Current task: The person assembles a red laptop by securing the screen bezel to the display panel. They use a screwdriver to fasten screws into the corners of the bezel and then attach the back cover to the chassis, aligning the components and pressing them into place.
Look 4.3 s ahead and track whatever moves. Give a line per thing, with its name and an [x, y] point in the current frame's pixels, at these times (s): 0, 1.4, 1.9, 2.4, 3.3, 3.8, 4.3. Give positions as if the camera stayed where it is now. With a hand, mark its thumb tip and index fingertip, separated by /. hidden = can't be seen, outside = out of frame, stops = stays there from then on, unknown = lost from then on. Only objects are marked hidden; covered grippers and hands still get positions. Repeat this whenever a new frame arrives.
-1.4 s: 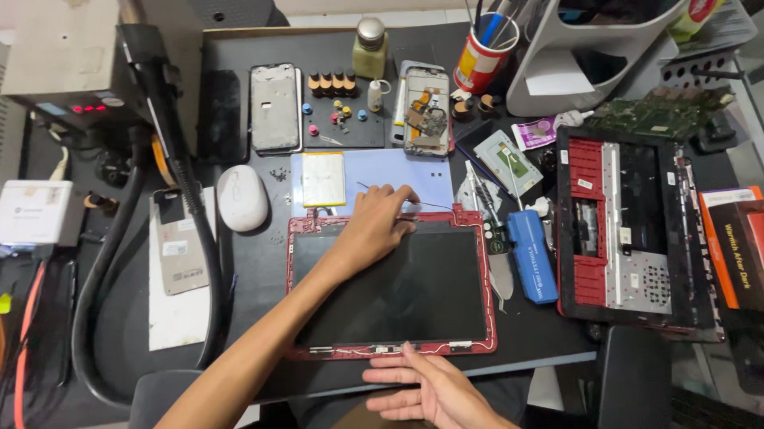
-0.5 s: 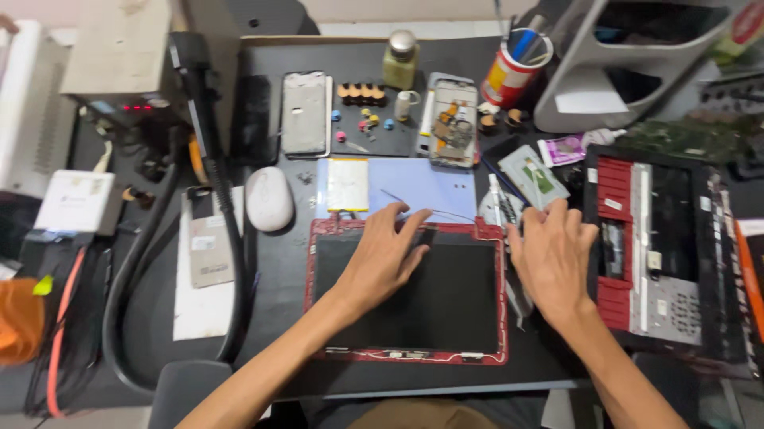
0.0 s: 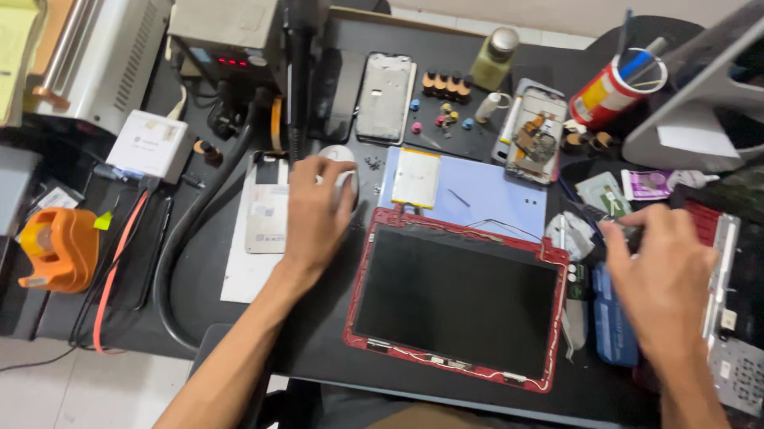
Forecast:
black and silver screwdriver: [616, 228] [417, 174] [438, 184] [453, 194] [458, 192] [450, 192] [392, 215]
left hand: [348, 184]/[353, 170] [376, 201]/[368, 187] [384, 200]/[385, 194] [398, 209]/[406, 210] [398, 207]/[407, 210] [401, 216]/[410, 206] [370, 180]/[372, 184]
right hand: [608, 227]/[629, 229] [425, 177]/[427, 165] [448, 186]/[452, 175] [467, 195]/[470, 185] [471, 194]/[474, 187] [460, 197]/[458, 185] [392, 226]/[400, 209]

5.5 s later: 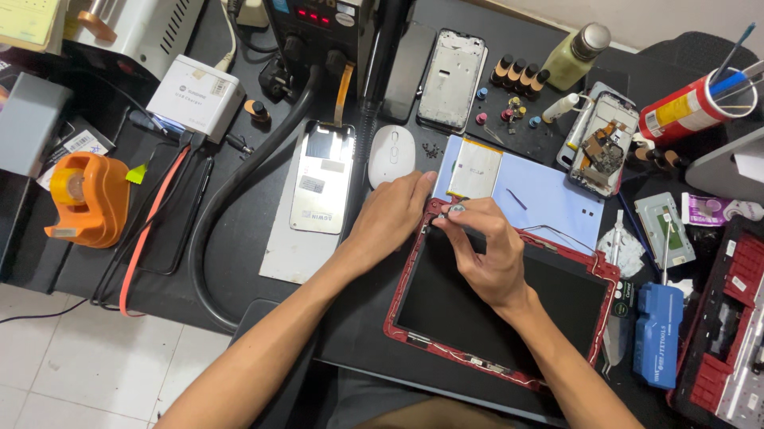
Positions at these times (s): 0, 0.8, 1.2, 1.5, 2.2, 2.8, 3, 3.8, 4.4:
black and silver screwdriver: [448, 213] [444, 218] [439, 218] [444, 223] [449, 217] [441, 227] [444, 231] [445, 231] [480, 210]
left hand: [429, 174]/[420, 202] [430, 173]/[421, 199] [430, 172]/[421, 198] [431, 172]/[422, 196] [431, 215]/[425, 205] [424, 222]/[424, 206] [425, 223]/[424, 206] [423, 223]/[425, 206] [421, 234]/[425, 222]
right hand: [441, 223]/[459, 212] [438, 229]/[457, 219] [435, 226]/[450, 215] [432, 230]/[458, 222] [451, 225]/[464, 215] [442, 236]/[454, 225] [431, 238]/[459, 229] [436, 240]/[461, 231] [499, 215]/[529, 203]

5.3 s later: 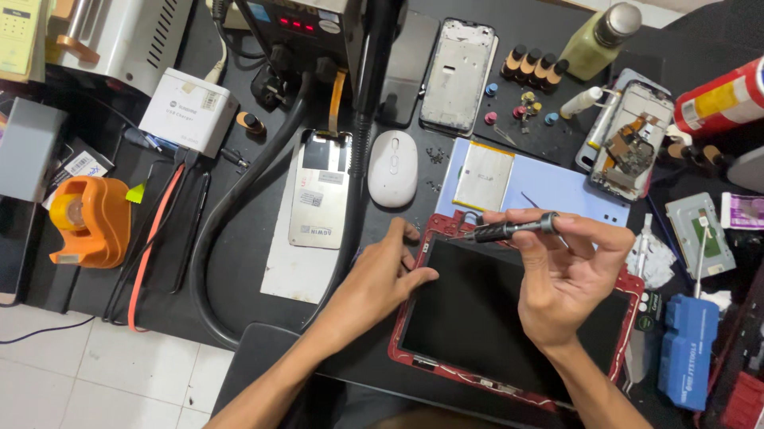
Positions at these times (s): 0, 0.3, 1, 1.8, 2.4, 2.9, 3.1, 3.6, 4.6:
black and silver screwdriver: [506, 229] [497, 252] [474, 272] [467, 273] [471, 275] [471, 277] [461, 271] [461, 263] [453, 269]
left hand: [434, 272]/[412, 236] [435, 264]/[420, 249] [443, 282]/[443, 269] [446, 284]/[449, 268] [445, 283]/[452, 267] [442, 265]/[444, 273] [441, 266]/[444, 270] [440, 265]/[441, 271] [424, 256]/[413, 267]
right hand: [520, 233]/[566, 220] [512, 255]/[550, 242] [487, 279]/[507, 270] [475, 276]/[499, 275] [458, 277]/[499, 273] [460, 276]/[500, 277] [461, 277]/[484, 272] [465, 269]/[488, 265] [444, 272]/[451, 268]

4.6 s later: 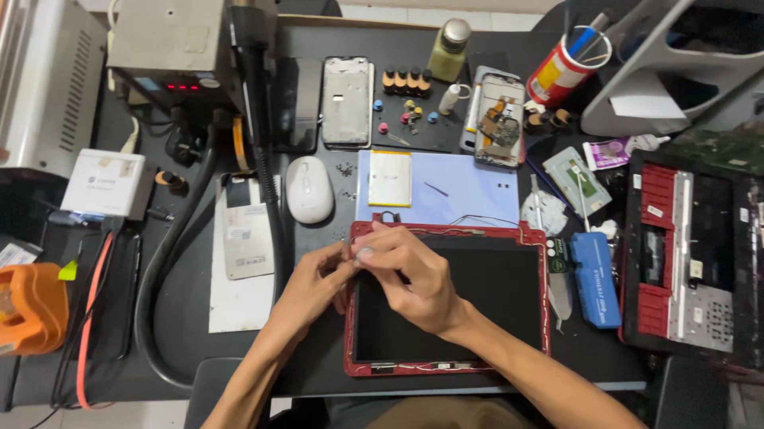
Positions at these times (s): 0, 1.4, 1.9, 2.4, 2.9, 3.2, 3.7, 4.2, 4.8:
black and silver screwdriver: [361, 253] hidden [579, 55] stops
slim black and blue screwdriver: [567, 21] outside [530, 156] [483, 299] [516, 314] [534, 320] [563, 294] [550, 283] [568, 328]
left hand: [359, 259]/[353, 273] [357, 254]/[350, 241] [376, 250]/[369, 237] [469, 306]/[451, 296] [495, 302]/[482, 311] [518, 308]/[510, 318] [542, 255]/[523, 254] [585, 188]/[594, 171] [582, 199]/[600, 170]
right hand: [364, 262]/[363, 254] [571, 18]/[578, 14] outside [499, 316]/[495, 310] [528, 332]/[519, 316] [539, 330]/[530, 317] [557, 304]/[559, 287] [541, 295]/[555, 267] [595, 283]/[602, 263]

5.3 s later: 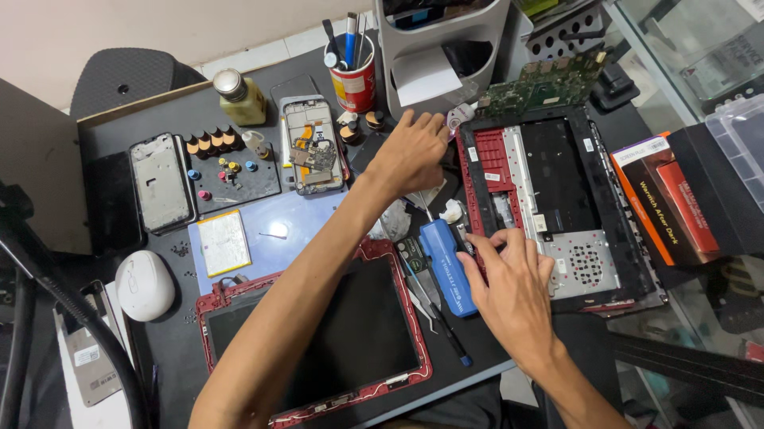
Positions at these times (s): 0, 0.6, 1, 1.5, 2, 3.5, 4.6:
small metal laptop hinge: hidden hidden [380, 301] [323, 318] [336, 313] [401, 242] [394, 246]
left hand: [432, 167]/[438, 135] [407, 200]/[409, 169] [366, 341]/[365, 303] [324, 329]/[309, 312] [328, 329]/[315, 307] [364, 283]/[366, 252] [362, 285]/[368, 252]
right hand: [462, 260]/[471, 238] [453, 264]/[462, 232] [395, 308]/[386, 293] [340, 326]/[341, 316] [353, 320]/[356, 309] [399, 225]/[398, 220] [399, 234]/[398, 225]

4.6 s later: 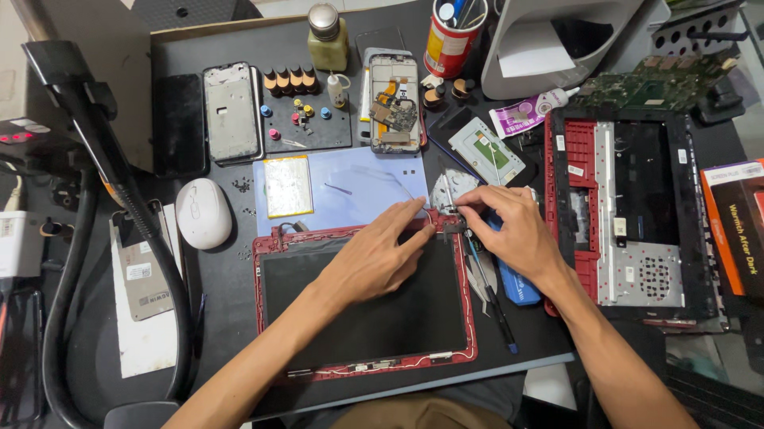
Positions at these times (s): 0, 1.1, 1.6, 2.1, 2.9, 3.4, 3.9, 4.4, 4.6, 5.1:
small metal laptop hinge: [455, 224] [455, 224] [455, 224] [455, 225] [458, 224] [455, 220] [444, 235] [382, 232] [295, 250] [263, 247]
left hand: [414, 257]/[430, 225] [414, 258]/[432, 222] [413, 261]/[434, 223] [412, 259]/[427, 221] [405, 232]/[414, 206] [417, 241]/[420, 213] [417, 251]/[415, 220] [269, 295]/[259, 275] [239, 297]/[234, 283] [265, 299]/[256, 261]
right hand: [464, 213]/[462, 204] [464, 213]/[463, 204] [465, 212]/[465, 203] [465, 211]/[464, 204] [468, 212]/[467, 203] [463, 206]/[460, 201] [454, 219]/[450, 212] [391, 220]/[391, 210] [305, 236]/[307, 229] [269, 233]/[271, 226]

